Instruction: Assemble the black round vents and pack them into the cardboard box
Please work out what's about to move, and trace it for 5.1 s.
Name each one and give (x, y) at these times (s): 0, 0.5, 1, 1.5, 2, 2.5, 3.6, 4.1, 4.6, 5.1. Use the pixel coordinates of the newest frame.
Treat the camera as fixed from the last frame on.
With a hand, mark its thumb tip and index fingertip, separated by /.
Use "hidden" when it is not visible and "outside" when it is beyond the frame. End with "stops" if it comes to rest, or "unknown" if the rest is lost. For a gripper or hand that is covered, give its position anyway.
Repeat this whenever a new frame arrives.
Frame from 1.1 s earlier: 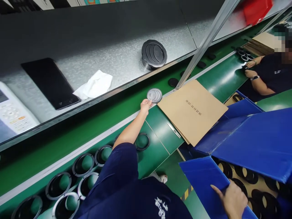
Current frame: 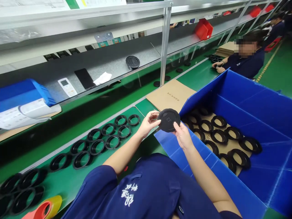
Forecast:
black round louvered vent: (168, 120) (163, 138) (151, 136) (123, 129) (109, 129) (111, 123) (134, 121) (135, 117) stops
black round louvered vent: (157, 84) (157, 84) (157, 84) (157, 84) (157, 84) (157, 84) (157, 84) (157, 84) (151, 88) (131, 96)
left hand: (161, 122)/(160, 115) (159, 134)/(163, 132) (136, 130)/(151, 129) (107, 124)/(126, 121) (93, 124)/(110, 118) (97, 121)/(113, 115) (110, 131)/(118, 133) (111, 130)/(116, 131) (112, 128)/(112, 134) (116, 114)/(117, 116)
right hand: (174, 123)/(171, 120) (169, 125)/(171, 129) (147, 159)/(143, 140) (114, 163)/(102, 155) (109, 125)/(110, 125) (118, 111)/(116, 117) (130, 125)/(132, 116) (131, 105)/(133, 103) (152, 85)/(150, 87) (130, 93)/(135, 97)

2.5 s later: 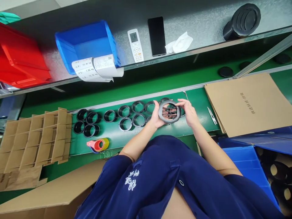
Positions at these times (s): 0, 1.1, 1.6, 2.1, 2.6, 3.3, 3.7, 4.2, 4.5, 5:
black round louvered vent: (169, 112) (180, 109) (185, 106) stops
black round louvered vent: (225, 72) (225, 72) (225, 72) (216, 71) (191, 77) (159, 106) (165, 114) (170, 115) (175, 118) (180, 117)
left hand: (154, 101)/(173, 102) (156, 112)/(162, 116) (156, 110)/(160, 112) (157, 107)/(152, 110) (171, 98)/(169, 98) (150, 112)/(154, 92) (155, 116)/(167, 100) (161, 109)/(170, 102) (167, 108)/(179, 107) (175, 112)/(183, 108)
right hand: (187, 103)/(175, 105) (174, 112)/(179, 102) (185, 89)/(187, 86) (222, 68)/(219, 70) (197, 75)/(199, 81) (165, 102)/(166, 112) (184, 125)/(183, 117) (172, 131)/(171, 121) (195, 125)/(194, 116) (196, 117)/(194, 116)

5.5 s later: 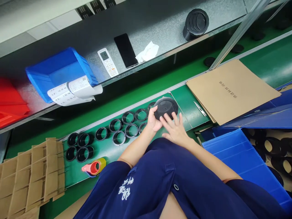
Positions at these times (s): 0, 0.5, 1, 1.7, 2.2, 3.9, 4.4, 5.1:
black round louvered vent: (164, 110) (165, 109) (165, 115) (166, 119) (165, 118) hidden (153, 104) (153, 104)
black round louvered vent: (209, 61) (209, 61) (209, 61) (209, 61) (209, 61) (209, 61) (190, 72) (161, 88)
left hand: (157, 107)/(163, 105) (155, 104)/(163, 103) (142, 103)/(167, 101) (151, 106)/(171, 108) (151, 106)/(168, 108) (140, 115)/(141, 115) unknown
right hand: (163, 133)/(161, 118) (184, 119)/(185, 106) (176, 135)/(166, 126) (176, 119)/(168, 113) (179, 110)/(169, 110) (147, 102)/(147, 95) unknown

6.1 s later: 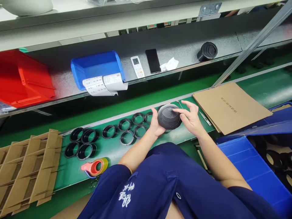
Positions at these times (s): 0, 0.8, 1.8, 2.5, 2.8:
black round louvered vent: (169, 117) (170, 115) (176, 115) (172, 118) (169, 120)
left hand: (152, 107)/(169, 104) (156, 105)/(170, 101) (163, 105)/(176, 103) (163, 107)/(175, 107) (160, 110)/(171, 111)
right hand: (181, 116)/(174, 113) (174, 122)/(184, 103) (175, 128)/(172, 119) (181, 113)/(174, 113) (178, 119)/(171, 115)

